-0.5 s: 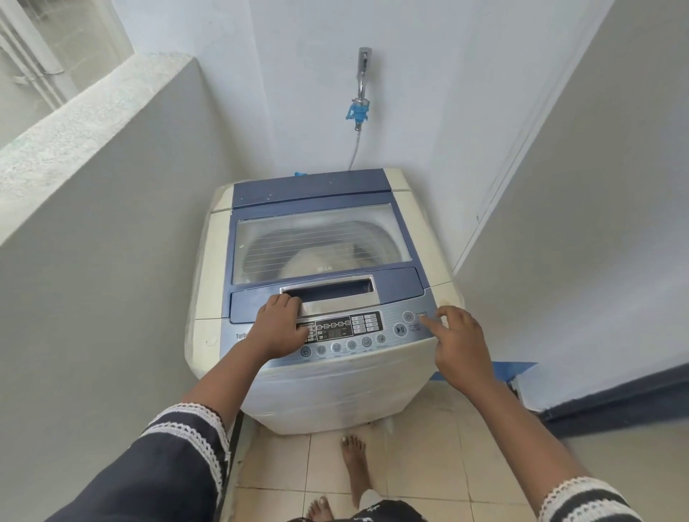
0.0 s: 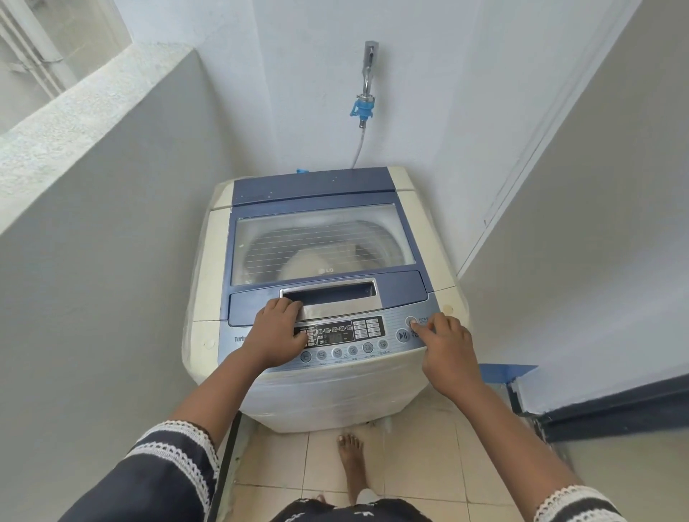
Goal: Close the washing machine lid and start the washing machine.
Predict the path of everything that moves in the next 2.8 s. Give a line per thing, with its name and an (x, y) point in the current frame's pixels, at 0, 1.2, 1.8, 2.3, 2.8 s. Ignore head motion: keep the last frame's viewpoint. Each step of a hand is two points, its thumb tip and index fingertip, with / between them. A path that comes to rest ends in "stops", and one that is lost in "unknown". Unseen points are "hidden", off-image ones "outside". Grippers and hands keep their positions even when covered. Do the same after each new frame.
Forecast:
left hand: (305, 331)/(300, 304) (324, 364)/(303, 304) (319, 296)/(338, 300) (313, 296)/(340, 299) (320, 296)/(339, 300)
right hand: (436, 359)/(416, 327) (401, 338)/(391, 317) (351, 293)/(336, 289) (352, 308)/(339, 295) (350, 313)/(338, 295)

